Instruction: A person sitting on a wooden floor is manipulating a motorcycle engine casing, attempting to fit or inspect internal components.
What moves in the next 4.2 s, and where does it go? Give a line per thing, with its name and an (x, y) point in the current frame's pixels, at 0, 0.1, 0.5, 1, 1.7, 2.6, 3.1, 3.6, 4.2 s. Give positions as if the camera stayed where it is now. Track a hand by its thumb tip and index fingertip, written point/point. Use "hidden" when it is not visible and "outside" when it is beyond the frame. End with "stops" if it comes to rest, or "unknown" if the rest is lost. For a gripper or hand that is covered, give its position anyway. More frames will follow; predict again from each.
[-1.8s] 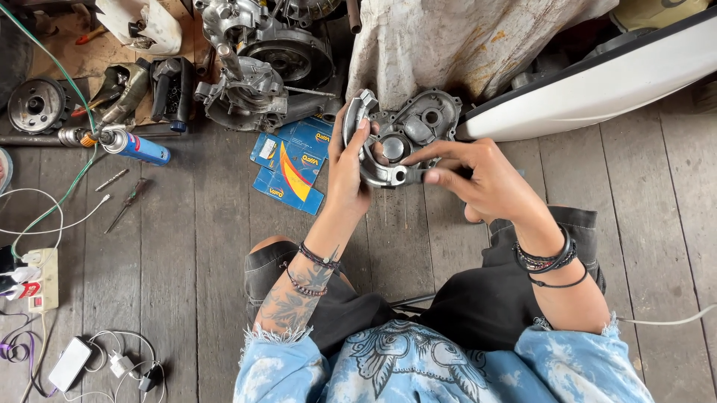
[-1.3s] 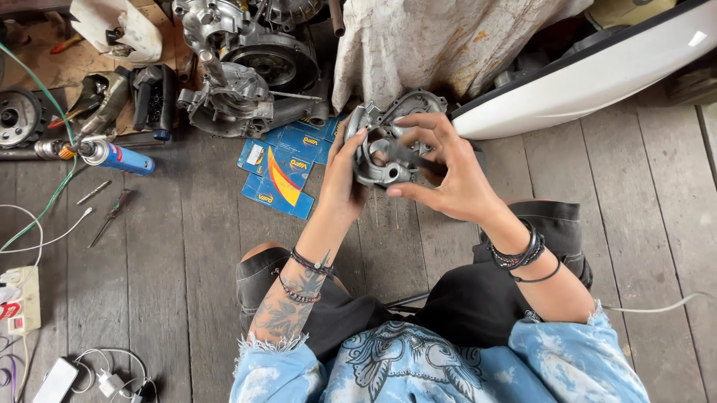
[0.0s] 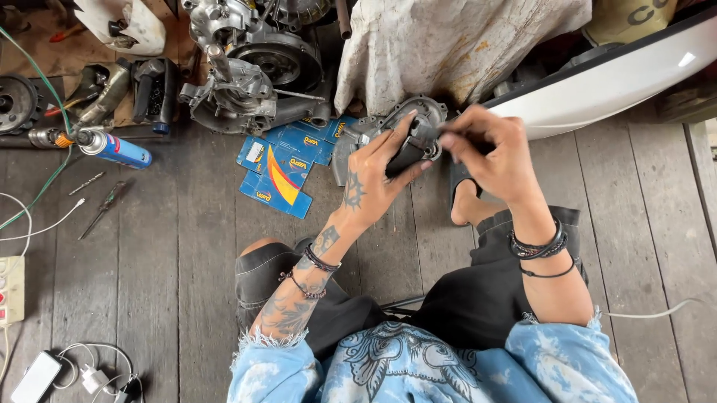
left hand: (428, 160)/(414, 114) (426, 160)/(414, 113) (424, 159)/(412, 113) (420, 157)/(407, 112) (430, 162)/(418, 115) (419, 157)/(405, 116) (416, 155)/(403, 112) stops
right hand: (442, 136)/(444, 138) (434, 151)/(440, 155) (441, 135)/(443, 143) (442, 133)/(441, 139) (453, 120)/(453, 117) (455, 118)/(455, 132) (440, 135)/(441, 146) (437, 137)/(441, 149) (446, 126)/(450, 139)

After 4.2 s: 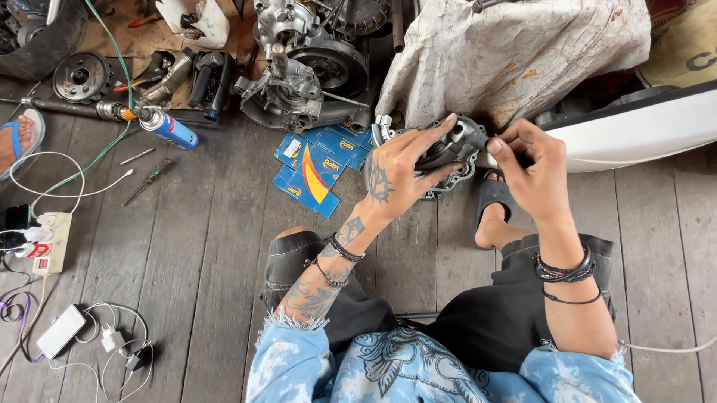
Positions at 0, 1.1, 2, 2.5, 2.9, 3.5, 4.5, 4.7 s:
curved silver brake shoe: (439, 151) (431, 151) (428, 161) stops
dark rolled sandpaper strip: (504, 148) (501, 165) (508, 145) (494, 152) (524, 131) (504, 146) (509, 145) (513, 138)
left hand: (458, 163)/(452, 122) (456, 159)/(447, 116) (450, 164)/(455, 132) (438, 165)/(450, 142) (441, 163)/(451, 143) (442, 160)/(452, 143) (432, 156)/(449, 139) (438, 155)/(449, 137)
right hand: (492, 141)/(494, 154) (470, 145)/(476, 158) (480, 139)/(482, 139) (456, 164)/(466, 149) (476, 146)/(488, 134) (462, 166)/(477, 148) (447, 177)/(464, 159) (469, 160)/(484, 142)

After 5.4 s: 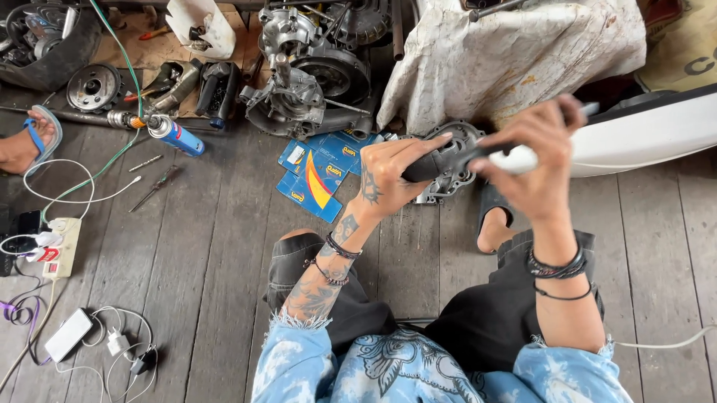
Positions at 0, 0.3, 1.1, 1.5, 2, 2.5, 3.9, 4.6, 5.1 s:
curved silver brake shoe: (421, 167) (420, 168) (395, 191) (393, 192) (393, 193) (393, 194) (388, 187) (394, 196) (401, 166)
dark rolled sandpaper strip: (510, 139) (512, 139) (499, 140) (485, 146) (484, 151) (486, 150) (489, 140) (491, 137) (460, 150)
left hand: (443, 159)/(448, 143) (443, 160)/(449, 144) (431, 135)/(439, 129) (432, 138)/(440, 135) (435, 140)/(439, 139) (436, 142)/(440, 138) (421, 126)/(433, 132) (438, 145)/(436, 138) (431, 146)/(421, 131)
right hand: (467, 163)/(482, 146) (469, 163)/(483, 145) (450, 156)/(479, 138) (433, 163)/(463, 150) (428, 167)/(459, 154) (427, 169)/(454, 157) (444, 153)/(475, 142) (479, 140)/(481, 132) (450, 148)/(444, 160)

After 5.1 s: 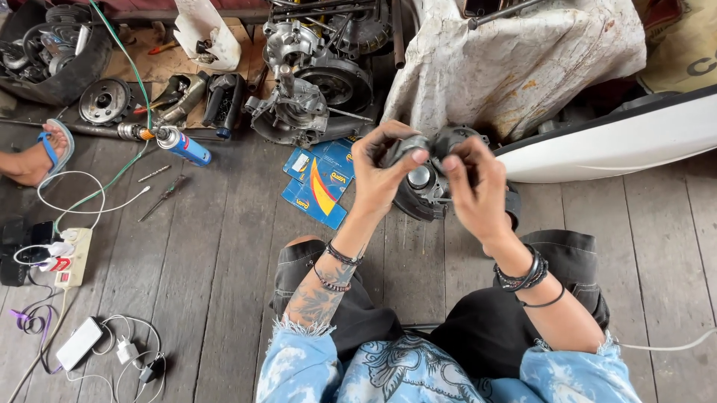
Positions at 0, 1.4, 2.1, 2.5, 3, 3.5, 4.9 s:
dark rolled sandpaper strip: (459, 157) (465, 155) (455, 158) (463, 152) (468, 165) (476, 169) (480, 162)
left hand: (430, 154)/(419, 139) (436, 154)/(424, 139) (426, 152)/(414, 137) (432, 160)/(421, 143) (434, 168)/(422, 146) (439, 176)/(427, 147) (435, 178)/(424, 151)
right hand: (448, 155)/(444, 167) (452, 152)/(451, 165) (452, 157)/(453, 175) (458, 150)/(462, 166) (456, 155)/(465, 171) (456, 165)/(466, 173) (465, 161)/(480, 172)

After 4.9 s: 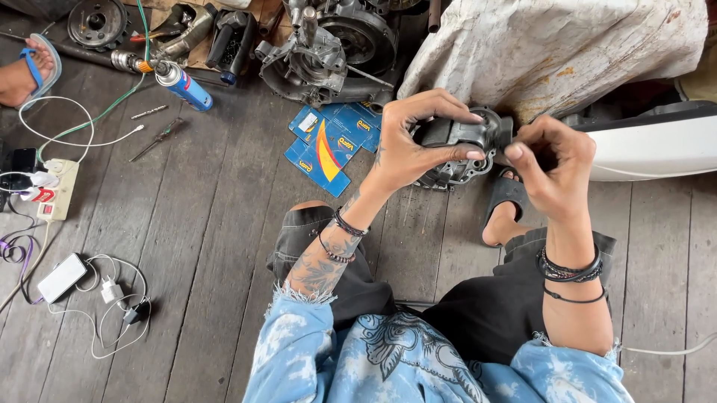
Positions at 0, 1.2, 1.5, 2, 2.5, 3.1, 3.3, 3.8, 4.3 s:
curved silver brake shoe: (450, 137) (426, 170) (423, 172) (416, 163) (421, 146) (488, 138) (481, 115) (482, 114) (470, 117)
dark rolled sandpaper strip: (524, 146) (492, 143) (482, 157) (484, 168) (488, 154) (558, 125) (551, 121) (534, 133) (571, 118)
left hand: (483, 155)/(475, 123) (475, 115)/(474, 118) (476, 117)/(474, 120) (448, 99)/(447, 102) (405, 79)/(418, 84) (430, 125)/(502, 106) (404, 110)/(492, 88) (447, 165)/(501, 82) (462, 173)/(502, 79)
right hand: (509, 141)/(521, 156) (461, 154)/(484, 141) (449, 163)/(471, 155) (448, 179)/(464, 168) (449, 167)/(461, 164) (519, 119)/(530, 96) (527, 136)/(544, 84) (491, 138)/(509, 131) (527, 116)/(550, 114)

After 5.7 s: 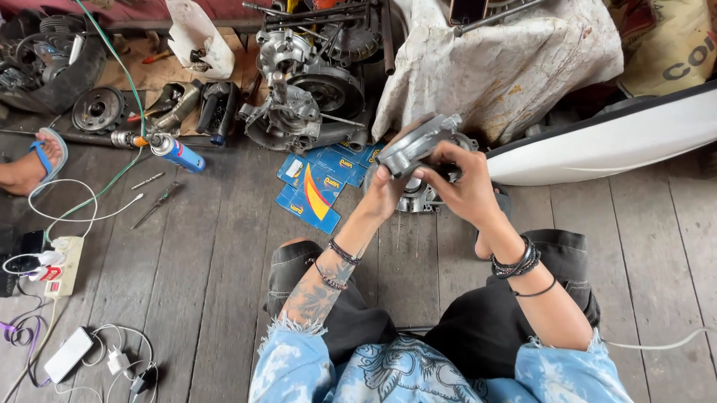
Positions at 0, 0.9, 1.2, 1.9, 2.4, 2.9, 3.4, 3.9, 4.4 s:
curved silver brake shoe: (414, 142) (410, 162) (415, 154) (406, 153) (417, 162) (422, 173) (411, 181) (404, 178) (404, 168)
dark rolled sandpaper strip: (444, 168) (467, 151) (447, 171) (449, 177) (451, 160) (495, 139) (479, 151) (482, 145) (460, 166)
left hand: (378, 179)/(431, 117) (447, 223)/(428, 112) (444, 166)/(421, 105) (442, 174)/(408, 101) (445, 199)/(426, 112) (450, 222)/(443, 123) (426, 246)/(447, 137) (418, 238)/(442, 131) (419, 220)/(428, 120)
right hand: (416, 169)/(431, 173) (450, 153)/(454, 151) (436, 161)/(435, 165) (435, 178)/(441, 177) (439, 157)/(440, 161) (461, 146)/(470, 141) (445, 168)/(458, 167) (450, 156)/(462, 155) (432, 163)/(441, 159)

